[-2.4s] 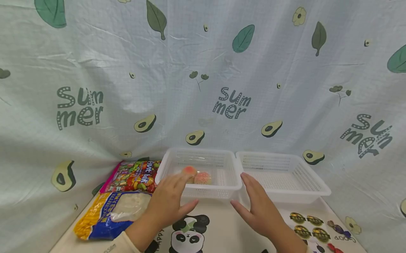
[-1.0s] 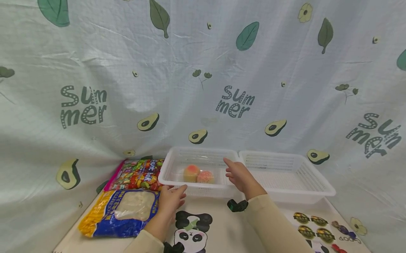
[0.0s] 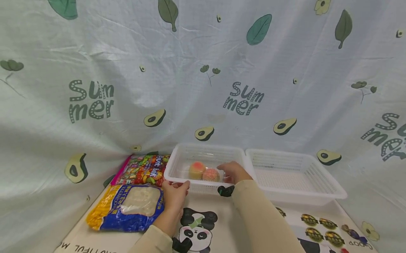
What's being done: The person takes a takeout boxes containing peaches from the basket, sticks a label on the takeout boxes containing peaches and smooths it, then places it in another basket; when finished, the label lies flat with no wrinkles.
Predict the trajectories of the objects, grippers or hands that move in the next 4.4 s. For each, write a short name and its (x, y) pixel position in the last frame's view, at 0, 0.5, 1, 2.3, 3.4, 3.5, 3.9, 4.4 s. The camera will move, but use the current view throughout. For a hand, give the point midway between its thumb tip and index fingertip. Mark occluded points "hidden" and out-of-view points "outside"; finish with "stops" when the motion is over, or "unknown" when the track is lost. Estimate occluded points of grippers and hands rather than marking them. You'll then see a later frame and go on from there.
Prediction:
clear plastic takeout box of peaches: (206, 168) (206, 168) (204, 168) (212, 160) (224, 198) (225, 204) (226, 217) (225, 220)
right hand: (218, 169) (217, 171) (218, 166) (235, 163) (256, 206) (257, 210) (257, 224) (255, 225)

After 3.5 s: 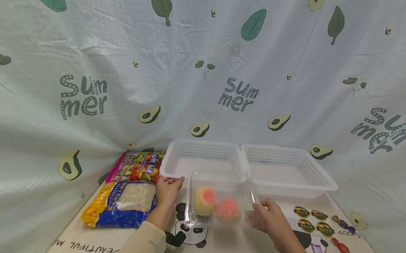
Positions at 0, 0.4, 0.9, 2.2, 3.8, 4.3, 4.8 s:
clear plastic takeout box of peaches: (220, 199) (221, 211) (220, 214) stops
left hand: (176, 177) (176, 177) (176, 177) (188, 188) (198, 213) stops
right hand: (252, 204) (252, 217) (249, 218) (257, 210) unknown

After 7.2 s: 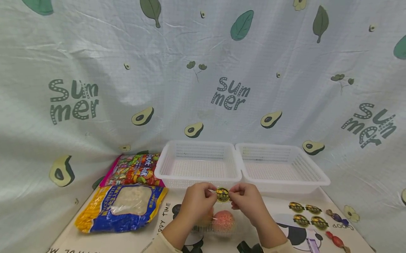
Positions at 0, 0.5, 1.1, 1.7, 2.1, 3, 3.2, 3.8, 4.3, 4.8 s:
left hand: (214, 192) (212, 197) (211, 201) (212, 203) (212, 203) (214, 202) (211, 201) (193, 195) (189, 201) (191, 209)
right hand: (226, 194) (225, 198) (225, 202) (224, 204) (226, 205) (225, 200) (232, 197) (269, 191) (288, 184) (284, 180)

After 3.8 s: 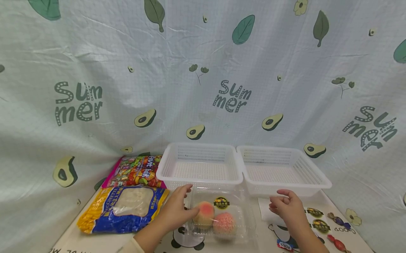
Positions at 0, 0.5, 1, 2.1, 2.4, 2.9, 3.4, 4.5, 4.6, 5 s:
clear plastic takeout box of peaches: (219, 215) (219, 215) (219, 215) (228, 205) (233, 180) (248, 163) (259, 160) (272, 169) stops
black and gold oval label sticker: (221, 203) (221, 203) (221, 203) (228, 194) (235, 172) (249, 152) (261, 151) (273, 161) stops
left hand: (194, 196) (191, 203) (192, 210) (194, 203) (202, 183) (221, 162) (237, 158) (255, 167) (255, 168) (257, 169)
right hand: (271, 193) (289, 186) (285, 182) stops

